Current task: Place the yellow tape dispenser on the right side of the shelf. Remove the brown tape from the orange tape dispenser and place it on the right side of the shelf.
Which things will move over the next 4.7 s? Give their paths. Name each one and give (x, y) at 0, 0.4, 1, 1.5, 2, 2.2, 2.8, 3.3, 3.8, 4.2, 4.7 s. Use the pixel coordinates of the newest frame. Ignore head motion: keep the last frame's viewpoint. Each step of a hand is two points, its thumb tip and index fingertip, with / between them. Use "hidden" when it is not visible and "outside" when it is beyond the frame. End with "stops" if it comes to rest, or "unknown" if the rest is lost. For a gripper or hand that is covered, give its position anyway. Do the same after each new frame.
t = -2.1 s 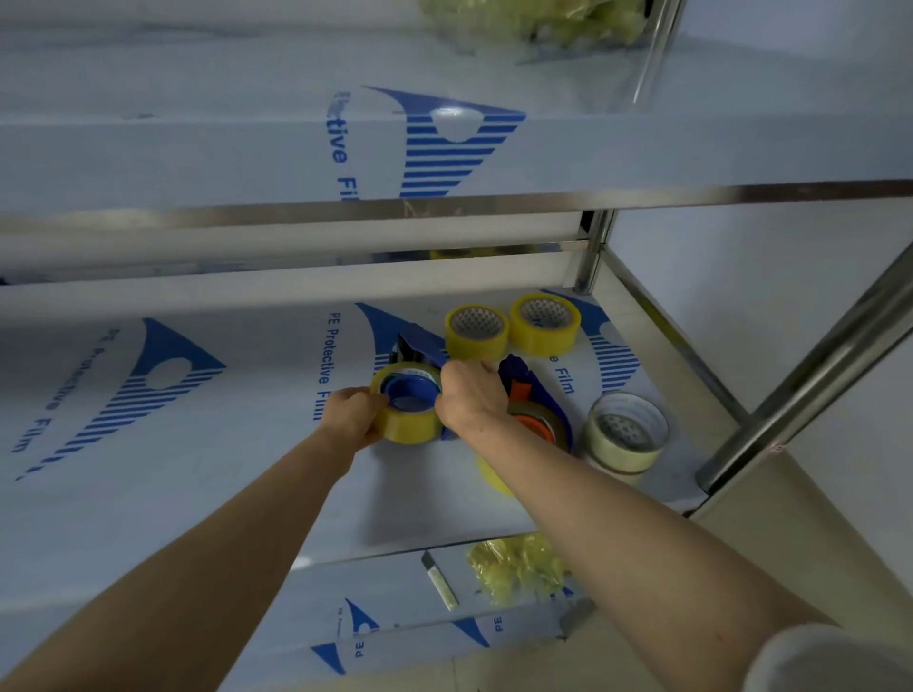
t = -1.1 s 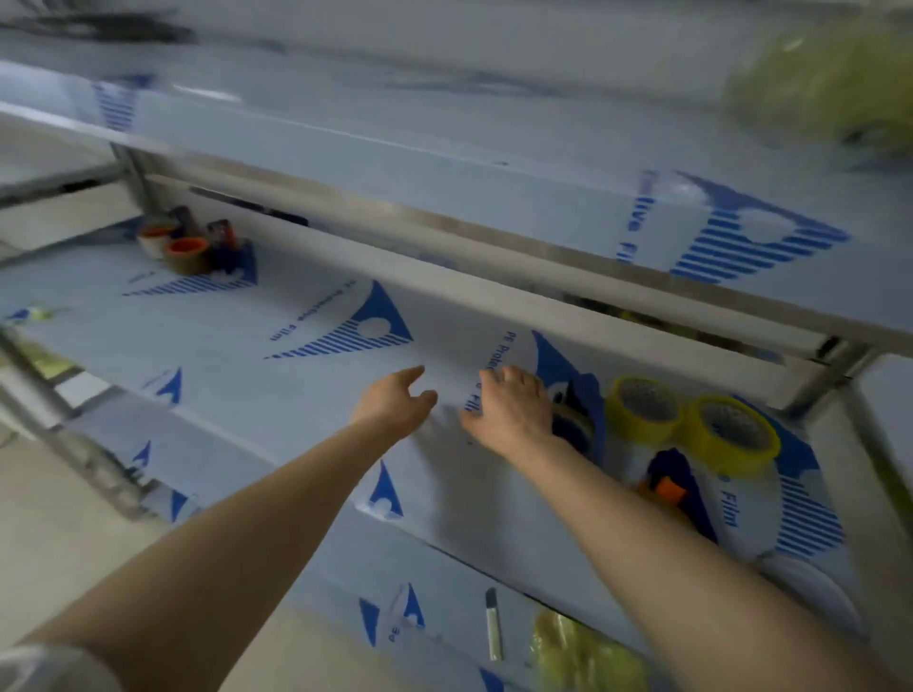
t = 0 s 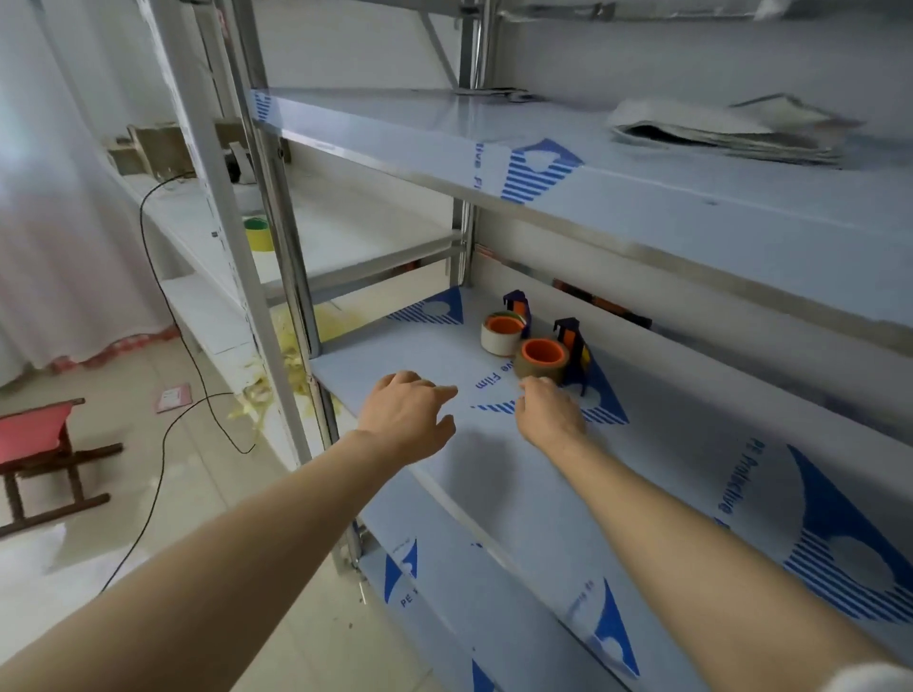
brown tape roll: (541, 361) (536, 358) (496, 385) (452, 389) (455, 374) (469, 354) (602, 445) outside hidden hidden hidden
orange and navy tape dispenser: (562, 352) (564, 348) (528, 380) (481, 385) (452, 400) (460, 395) stops
left hand: (456, 404)/(460, 371) (441, 352)/(448, 329) (428, 361)/(454, 340) (413, 407)/(442, 355) (428, 395)/(451, 356) (427, 398)/(453, 343) (562, 476)/(611, 398) outside unknown
right hand: (524, 401)/(527, 391) (532, 364)/(536, 347) (476, 379)/(491, 376) (412, 389)/(476, 356) (420, 364)/(477, 342) (455, 324)/(484, 337) (672, 436)/(610, 442) outside unknown

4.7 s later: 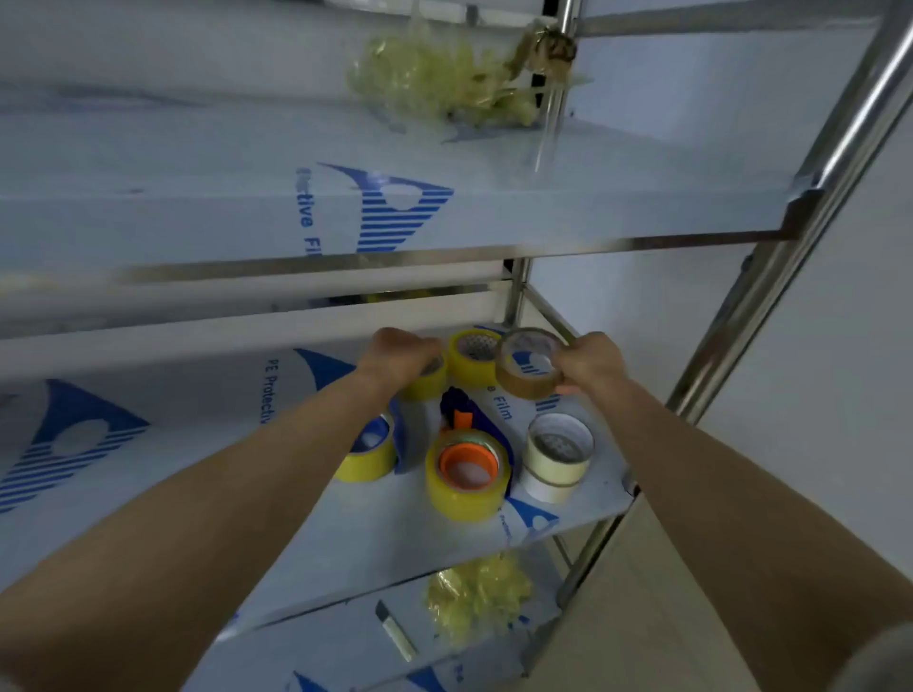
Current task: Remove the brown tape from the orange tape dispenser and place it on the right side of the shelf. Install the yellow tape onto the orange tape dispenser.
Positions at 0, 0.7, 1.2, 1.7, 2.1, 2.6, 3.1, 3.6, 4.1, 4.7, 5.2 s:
brown tape roll: (529, 362) (518, 403) (518, 403) (518, 403) hidden hidden hidden hidden hidden hidden hidden
yellow tape roll: (475, 355) (475, 355) (471, 352) (428, 316) (216, 373) outside outside outside outside outside outside
left hand: (435, 350)/(423, 358) (421, 344)/(423, 341) (420, 345)/(407, 320) (365, 352)/(357, 328) (138, 445)/(138, 405) outside unknown
right hand: (554, 353)/(562, 369) (519, 358)/(524, 360) (487, 366)/(479, 362) (438, 323)/(431, 321) (240, 392)/(209, 375) outside outside outside outside outside outside

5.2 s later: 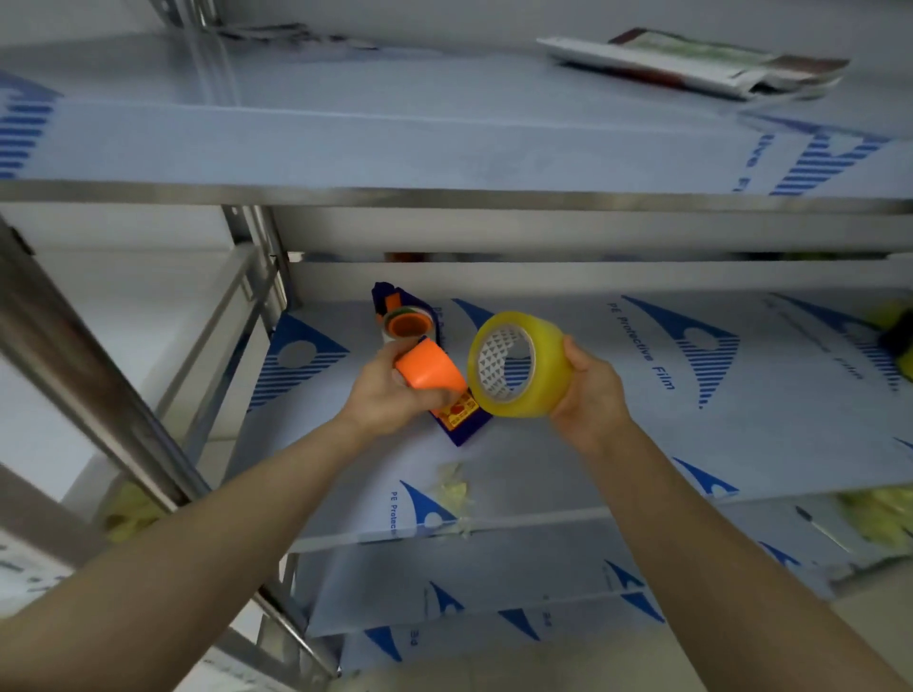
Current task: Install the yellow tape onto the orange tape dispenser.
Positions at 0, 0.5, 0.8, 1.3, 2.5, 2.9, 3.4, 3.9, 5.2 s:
orange and navy tape dispenser: (441, 385) (430, 395) (422, 392) (392, 397) (335, 404) (339, 407) (340, 397) (357, 385) (367, 384)
yellow tape roll: (519, 365) (481, 366) (463, 373) (420, 370) (366, 439) (374, 438) (367, 440) (368, 444) (368, 457)
left hand: (454, 394)/(418, 337) (455, 406)/(417, 324) (447, 385)/(405, 318) (439, 352)/(412, 339) (362, 424)/(371, 429) (384, 459)/(389, 438) (364, 421)/(377, 424) (365, 429)/(378, 435) (373, 441)/(380, 446)
right hand: (559, 340)/(532, 347) (513, 340)/(490, 344) (497, 346)/(473, 350) (443, 365)/(417, 356) (372, 415)/(366, 400) (383, 404)/(379, 395) (385, 442)/(381, 415) (380, 429)/(376, 405) (379, 437)/(368, 417)

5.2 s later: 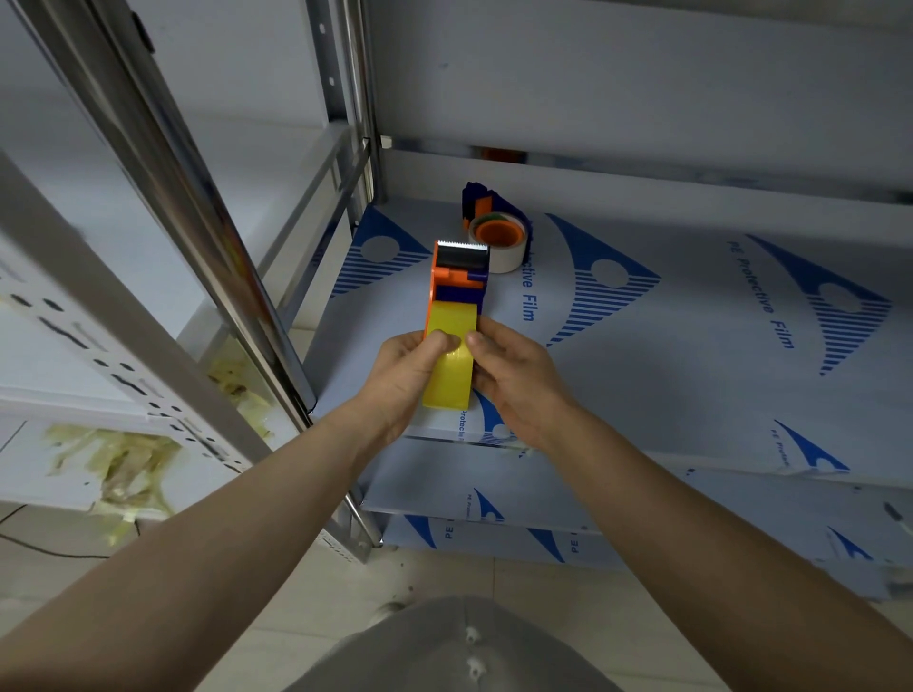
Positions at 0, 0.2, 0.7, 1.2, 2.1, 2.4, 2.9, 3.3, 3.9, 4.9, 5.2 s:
orange and navy tape dispenser: (456, 282) (461, 283) (468, 283) (465, 278) (466, 277) (469, 277) (446, 303) (462, 306) (449, 336) (462, 380) (473, 401)
yellow tape roll: (451, 355) (449, 357) (450, 358) (453, 355) (454, 356) (458, 357) (483, 353) (501, 355) (548, 359) (502, 360) (491, 346)
left hand: (458, 341)/(464, 347) (459, 332)/(462, 343) (463, 316)/(453, 333) (461, 310)/(456, 333) (421, 288)/(437, 348) (452, 297)/(449, 340) (478, 344)/(482, 343) (485, 349)/(491, 348) (449, 301)/(443, 297) (448, 255)/(503, 303) (445, 275)/(475, 286)
right hand: (465, 337)/(455, 316) (460, 349)/(459, 313) (455, 360)/(463, 313) (470, 319)/(465, 294) (474, 281)/(474, 282) (484, 283)/(481, 287) (501, 282)/(497, 285) (511, 282)/(503, 292) (540, 286)/(534, 291) (502, 264)/(495, 267) (498, 249)/(490, 251)

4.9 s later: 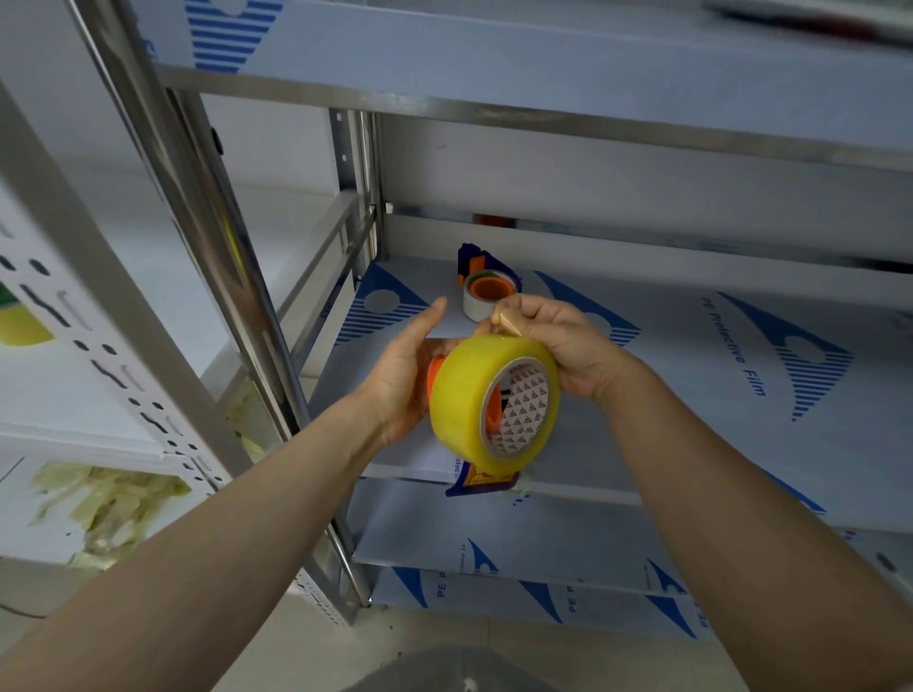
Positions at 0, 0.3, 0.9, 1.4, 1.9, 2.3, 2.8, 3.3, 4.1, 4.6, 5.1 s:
orange and navy tape dispenser: (459, 421) (469, 441) (479, 425) (470, 441) (453, 389) (458, 385) (459, 407) (467, 374) (483, 369) (488, 343) (479, 358)
yellow tape roll: (495, 402) (485, 390) (477, 378) (482, 392) (473, 390) (477, 401) (485, 417) (486, 412) (475, 427) (495, 408) (500, 418)
left hand: (448, 309)/(496, 352) (444, 326)/(471, 336) (497, 387)/(470, 328) (511, 400)/(498, 382) (499, 398)/(494, 391) (507, 416)/(496, 391) (469, 379)/(496, 395) (469, 452)/(498, 416) (467, 373)/(492, 411) (472, 398)/(501, 401) (485, 399)/(492, 411)
right hand: (495, 318)/(488, 320) (491, 305)/(485, 306) (511, 286)/(490, 321) (494, 338)/(489, 335) (481, 352)/(478, 356) (493, 326)/(491, 324) (494, 331)/(491, 339) (487, 333)/(483, 338) (511, 338)/(505, 341) (517, 319)/(509, 323) (511, 324)/(514, 332)

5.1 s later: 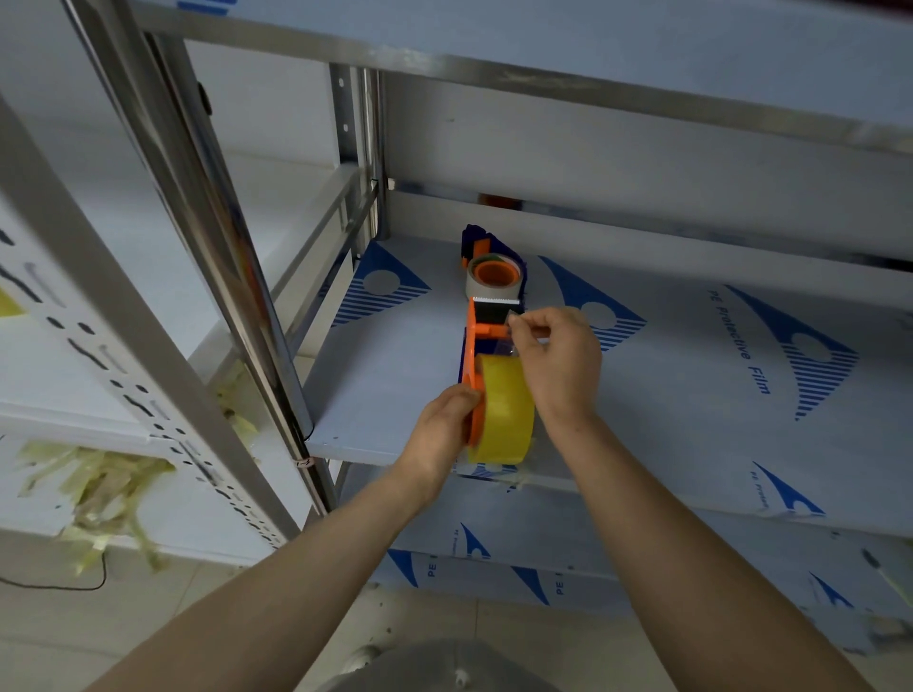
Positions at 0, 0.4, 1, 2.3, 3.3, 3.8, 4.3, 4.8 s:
orange and navy tape dispenser: (482, 347) (486, 346) (480, 344) (491, 340) (490, 343) (496, 339) (500, 338) (509, 337)
yellow tape roll: (502, 410) (505, 403) (505, 401) (508, 396) (514, 396) (517, 397) (520, 396) (526, 398)
left hand: (488, 390)/(494, 402) (523, 418)/(514, 399) (525, 408)/(506, 411) (524, 401)/(516, 394) (529, 400)/(518, 401) (542, 393)/(513, 401) (545, 397)/(518, 402) (546, 401)/(523, 409)
right hand: (517, 312)/(520, 320) (514, 309)/(516, 319) (509, 308)/(517, 322) (500, 309)/(503, 305) (531, 314)/(516, 300) (530, 313)/(522, 291) (546, 312)/(544, 297) (538, 321)/(548, 303)

